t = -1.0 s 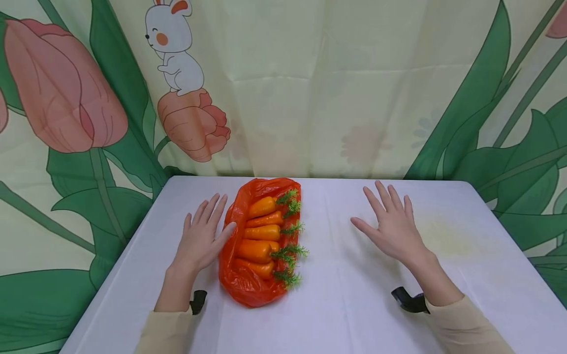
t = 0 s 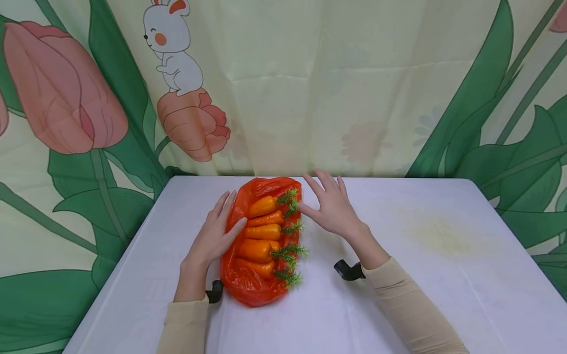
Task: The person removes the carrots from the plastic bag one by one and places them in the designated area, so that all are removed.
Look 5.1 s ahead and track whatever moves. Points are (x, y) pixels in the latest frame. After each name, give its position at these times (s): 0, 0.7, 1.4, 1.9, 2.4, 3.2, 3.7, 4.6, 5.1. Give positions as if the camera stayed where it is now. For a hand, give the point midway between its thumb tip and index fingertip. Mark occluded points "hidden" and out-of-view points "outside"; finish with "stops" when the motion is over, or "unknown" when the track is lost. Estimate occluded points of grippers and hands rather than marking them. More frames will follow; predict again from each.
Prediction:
slim orange carrot with green leaves: (261, 206) (261, 206) (261, 206) (261, 208) (261, 208) (261, 208) (262, 206) (278, 197) (299, 191)
left hand: (244, 205) (249, 212) (251, 218) stops
right hand: (303, 190) (274, 192) (264, 205) (264, 208) (263, 208) (263, 208) (266, 206) (291, 196) (312, 190)

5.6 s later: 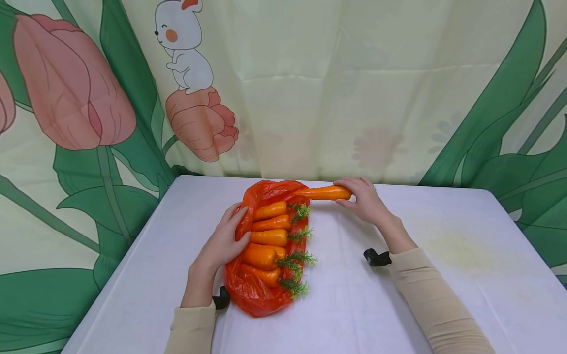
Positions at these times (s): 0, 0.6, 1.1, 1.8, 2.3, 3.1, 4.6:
slim orange carrot with green leaves: (325, 193) (339, 194) stops
right hand: (339, 194) (353, 193) (354, 197) (353, 196) (354, 193) (328, 196) (262, 240)

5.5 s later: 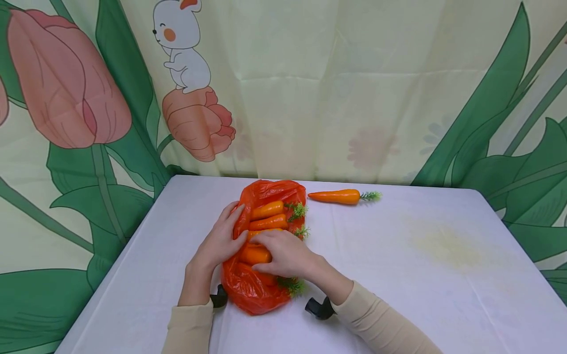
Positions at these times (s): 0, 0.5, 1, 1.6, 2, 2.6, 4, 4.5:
orange carrot with green leaves: (254, 254) (254, 255) (257, 251) (274, 242) (292, 231) (318, 214) (337, 215) (337, 215)
right hand: (253, 256) (254, 260) (259, 255) (285, 244) (302, 234) (330, 218) (345, 218) (350, 214)

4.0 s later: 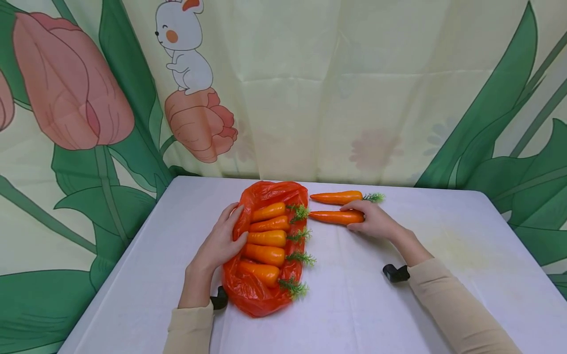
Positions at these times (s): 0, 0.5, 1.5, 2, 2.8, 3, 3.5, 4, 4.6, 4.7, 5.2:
right hand: (347, 220) (353, 216) (356, 212) (353, 209) (313, 219) (304, 225) (286, 235) (276, 243) (271, 250) (269, 251) (270, 255)

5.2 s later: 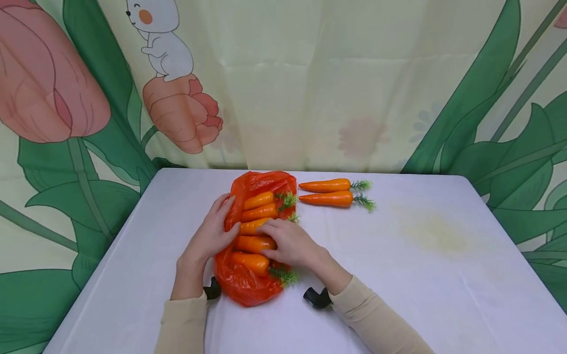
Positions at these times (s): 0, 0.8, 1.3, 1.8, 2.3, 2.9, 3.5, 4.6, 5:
orange carrot with green leaves: (254, 244) (252, 245) (252, 245) (251, 244) (257, 237) (278, 217) (312, 204) (335, 194) (336, 195)
right hand: (260, 245) (261, 249) (262, 248) (263, 245) (268, 239) (294, 218) (327, 206) (352, 199) (353, 199)

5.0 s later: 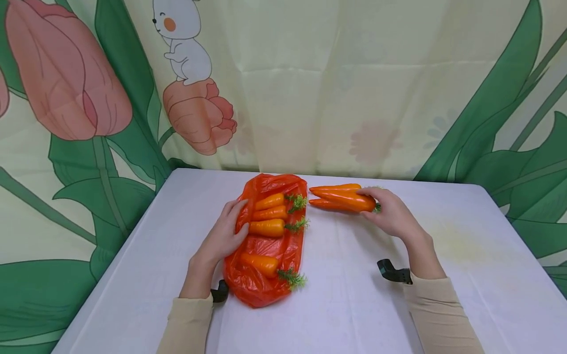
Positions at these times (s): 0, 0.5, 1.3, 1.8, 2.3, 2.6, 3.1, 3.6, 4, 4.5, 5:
orange carrot with green leaves: (346, 200) (345, 206) (340, 217) stops
right hand: (364, 204) (363, 210) (357, 218) (357, 222) (359, 220) (359, 219) (359, 216) (358, 212) (347, 212) (325, 210) (300, 210)

